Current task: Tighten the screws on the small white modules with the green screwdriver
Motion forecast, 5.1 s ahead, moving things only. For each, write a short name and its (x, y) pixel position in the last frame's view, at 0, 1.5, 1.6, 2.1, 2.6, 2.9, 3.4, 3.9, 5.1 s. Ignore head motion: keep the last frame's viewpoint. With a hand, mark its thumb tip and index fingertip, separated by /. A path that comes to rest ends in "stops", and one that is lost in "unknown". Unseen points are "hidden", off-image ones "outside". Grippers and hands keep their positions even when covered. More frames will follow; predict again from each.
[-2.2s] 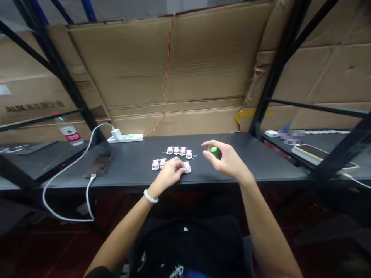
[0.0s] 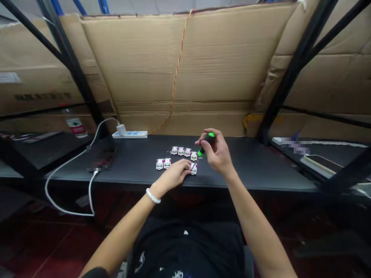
green and black screwdriver: (203, 149) (195, 145) stops
right hand: (202, 141)/(204, 133) (193, 139)/(191, 128) (190, 141)/(190, 130) (197, 137)/(191, 129) (192, 141)/(190, 132) (195, 141)/(191, 131) (192, 143)/(189, 132) (189, 139)/(189, 132) (194, 142)/(191, 128)

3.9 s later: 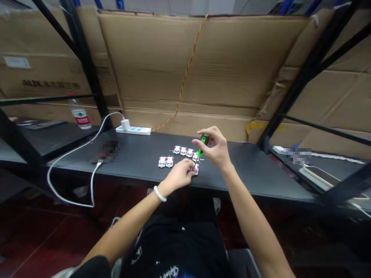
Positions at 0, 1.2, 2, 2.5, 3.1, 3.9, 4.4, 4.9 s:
right hand: (195, 140)/(195, 133) (199, 143)/(197, 129) (198, 143)/(194, 125) (197, 145)/(193, 129) (197, 145)/(194, 130) (196, 146)/(195, 134) (199, 144)/(195, 128) (202, 139)/(196, 130)

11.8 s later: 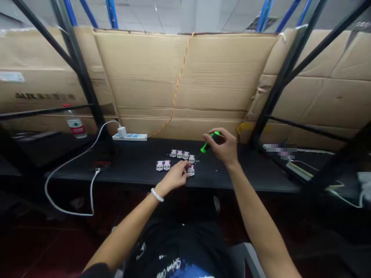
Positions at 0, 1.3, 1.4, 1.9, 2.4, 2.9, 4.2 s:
green and black screwdriver: (206, 147) (284, 160) (282, 160) (271, 160) (257, 160) (256, 160) (220, 154)
left hand: (188, 175)/(191, 170) (216, 170)/(219, 172) (216, 170)/(219, 171) (191, 156)/(192, 161) (192, 170)/(194, 172) (192, 172)/(194, 173) (192, 174)/(194, 175)
right hand: (202, 137)/(207, 136) (296, 147)/(300, 147) (295, 147)/(298, 146) (281, 146)/(284, 144) (262, 146)/(264, 144) (261, 146)/(264, 145) (225, 146)/(225, 139)

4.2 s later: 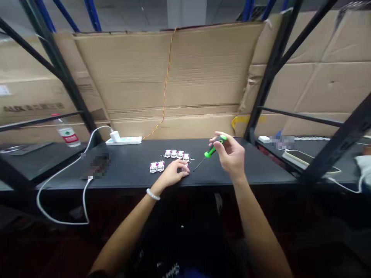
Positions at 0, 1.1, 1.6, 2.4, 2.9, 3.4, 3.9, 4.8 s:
green and black screwdriver: (211, 151) (202, 155) (200, 156) (195, 153) (191, 152) stops
right hand: (214, 142)/(215, 135) (203, 147)/(204, 138) (201, 149)/(203, 138) (193, 148)/(194, 135) (194, 145)/(188, 132) (186, 150)/(185, 136) (185, 147)/(187, 133) (190, 145)/(188, 131)

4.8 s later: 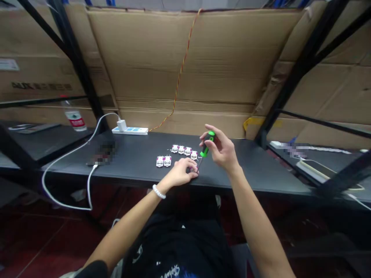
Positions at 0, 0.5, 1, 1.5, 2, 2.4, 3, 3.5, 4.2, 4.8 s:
right hand: (205, 143)/(203, 127) (202, 142)/(201, 123) (207, 144)/(204, 128) (212, 137)/(207, 130) (203, 141)/(201, 130) (199, 143)/(201, 132) (207, 139)/(202, 125) (202, 146)/(203, 133) (205, 143)/(203, 131) (207, 142)/(204, 128)

